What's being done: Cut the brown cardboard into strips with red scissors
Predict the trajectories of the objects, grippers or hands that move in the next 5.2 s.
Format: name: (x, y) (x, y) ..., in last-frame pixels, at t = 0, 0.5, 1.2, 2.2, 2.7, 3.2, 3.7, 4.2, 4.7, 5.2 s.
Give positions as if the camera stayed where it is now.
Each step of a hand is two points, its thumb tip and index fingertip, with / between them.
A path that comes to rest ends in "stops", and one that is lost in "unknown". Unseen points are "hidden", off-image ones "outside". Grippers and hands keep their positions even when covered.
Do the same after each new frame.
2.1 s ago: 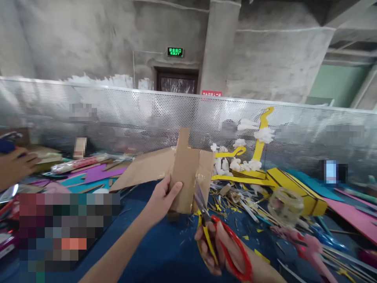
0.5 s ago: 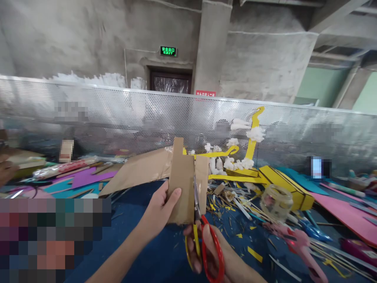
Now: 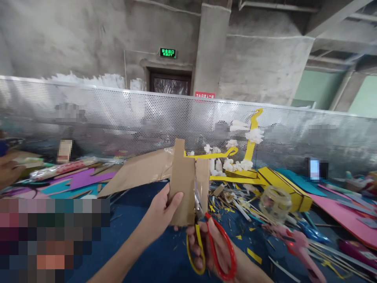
red and yellow handled scissors: (201, 219) (198, 222) (199, 218) (194, 220) (191, 222) (193, 224) (193, 223) (196, 225) (200, 220) (197, 221)
wide brown cardboard piece with tab: (183, 186) (180, 188) (179, 187) (175, 187) (177, 190) (176, 190) (176, 188) (175, 191) (179, 197) (178, 197)
narrow taped brown cardboard strip: (203, 185) (201, 188) (198, 183) (194, 181) (198, 182) (197, 182) (196, 181) (196, 183) (202, 190) (200, 191)
left hand: (184, 193)/(184, 188) (180, 189)/(181, 183) (177, 187)/(177, 181) (175, 184)/(176, 182) (180, 187)/(180, 195) (181, 187)/(182, 187) (178, 187)/(179, 182) (175, 184)/(174, 176) (181, 188)/(181, 181) (180, 188)/(180, 180)
right hand: (208, 218)/(190, 233) (203, 226)/(181, 235) (202, 223)/(189, 230) (197, 248)/(185, 229) (188, 249)/(184, 228) (189, 248)/(181, 232) (189, 243)/(182, 240) (194, 244)/(183, 238) (199, 233)/(192, 241) (194, 236)/(187, 239)

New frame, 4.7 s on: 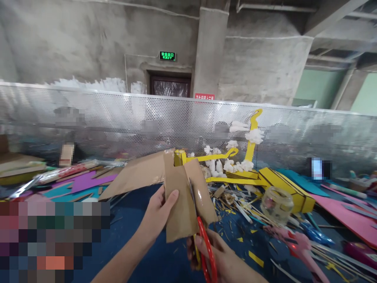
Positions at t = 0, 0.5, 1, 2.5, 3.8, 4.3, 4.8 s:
red and yellow handled scissors: (200, 222) (197, 223) (199, 224) (199, 219) hidden (204, 215) (204, 215)
wide brown cardboard piece with tab: (179, 199) (178, 199) (179, 201) (182, 202) (189, 219) stops
narrow taped brown cardboard strip: (201, 192) (199, 193) (201, 194) (203, 196) (213, 212) stops
left hand: (181, 190)/(181, 183) (179, 190)/(179, 182) (182, 192)/(182, 183) (181, 192)/(183, 185) (188, 198)/(189, 193) stops

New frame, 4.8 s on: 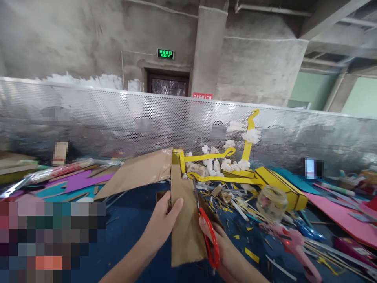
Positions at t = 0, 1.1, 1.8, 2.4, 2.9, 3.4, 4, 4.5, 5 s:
red and yellow handled scissors: (202, 214) (202, 214) (207, 209) (219, 196) (217, 196) (230, 195) (215, 201) (216, 204) (214, 206)
wide brown cardboard piece with tab: (186, 219) (185, 218) (177, 205) (136, 228) (137, 223) stops
narrow taped brown cardboard strip: (210, 211) (210, 211) (210, 211) (210, 211) (201, 207) (199, 179) (181, 196) (179, 190) (187, 203)
left hand: (186, 197)/(186, 192) (185, 198)/(185, 193) (177, 189)/(177, 183) (141, 202)/(143, 193) (186, 204)/(195, 202) (189, 186)/(191, 186) (189, 200)/(189, 192) (185, 195)/(183, 190) (192, 211)/(194, 202)
right hand: (203, 218)/(196, 220) (201, 222)/(192, 224) (207, 212)/(198, 217) (215, 196)/(215, 191) (213, 197)/(213, 193) (223, 192)/(220, 194) (208, 206)/(211, 209) (217, 205)/(209, 214) (200, 215)/(202, 213)

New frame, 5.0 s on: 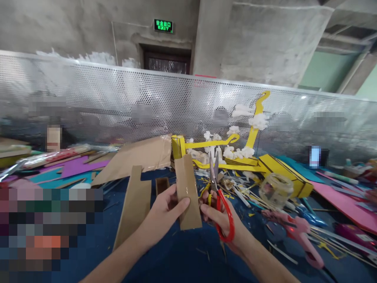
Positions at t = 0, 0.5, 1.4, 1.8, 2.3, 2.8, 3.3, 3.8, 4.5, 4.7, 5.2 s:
red and yellow handled scissors: (216, 193) (222, 190) (199, 212) (198, 214) (197, 213) (197, 213) (202, 214) (198, 214) (196, 214) (197, 214) (208, 203)
narrow taped brown cardboard strip: (188, 193) (181, 184) (175, 182) (177, 187) (177, 186) (177, 186) (182, 195) stops
left hand: (193, 199)/(195, 190) (184, 190)/(185, 181) (180, 187)/(181, 185) (181, 190)/(182, 192) (181, 190)/(183, 190) (180, 190)/(183, 189) (187, 198)/(190, 200) (186, 196)/(188, 199) (186, 196)/(187, 200) (186, 197)/(188, 199) (184, 195)/(188, 193)
right hand: (201, 203)/(203, 201) (207, 194)/(210, 195) (192, 224)/(194, 217) (192, 227)/(192, 230) (193, 225)/(190, 231) (192, 223)/(190, 224) (200, 226)/(191, 213) (198, 236)/(187, 230) (193, 239)/(184, 236) (192, 235)/(187, 233) (210, 208)/(199, 211)

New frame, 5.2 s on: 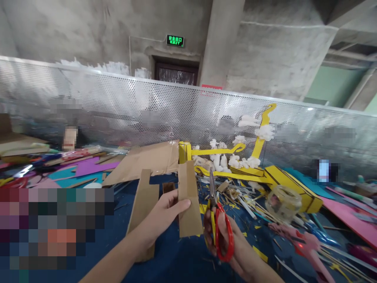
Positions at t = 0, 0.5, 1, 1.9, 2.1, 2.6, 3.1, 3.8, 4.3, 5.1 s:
red and yellow handled scissors: (216, 210) (208, 215) (200, 221) (200, 222) (199, 222) (199, 222) (199, 221) (199, 216) (205, 222) (203, 217)
narrow taped brown cardboard strip: (189, 199) (185, 197) (184, 199) (185, 199) (184, 199) (184, 199) (183, 197) (181, 193) (185, 199) (190, 207)
left hand: (194, 200)/(196, 198) (189, 190)/(187, 203) (189, 192)/(185, 207) (190, 193)/(187, 208) (190, 193)/(186, 208) (190, 192)/(185, 207) (188, 191)/(185, 205) (187, 191)/(187, 193) (185, 189)/(181, 194) (195, 201)/(196, 194)

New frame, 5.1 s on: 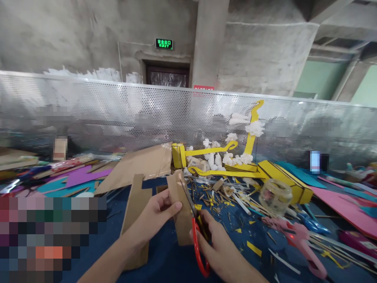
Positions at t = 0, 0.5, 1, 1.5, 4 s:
red and yellow handled scissors: (195, 218) (195, 218) (196, 219) (218, 200) (190, 225)
narrow taped brown cardboard strip: (181, 209) (182, 211) (182, 211) (174, 211) (170, 192)
left hand: (185, 203)/(187, 196) (187, 205)/(190, 201) (187, 205)/(191, 200) (182, 200)/(183, 189) (167, 188)/(170, 184)
right hand: (191, 230)/(190, 224) (194, 229)/(191, 224) (192, 226)/(190, 224) (208, 204)/(206, 212) (185, 239)/(185, 236)

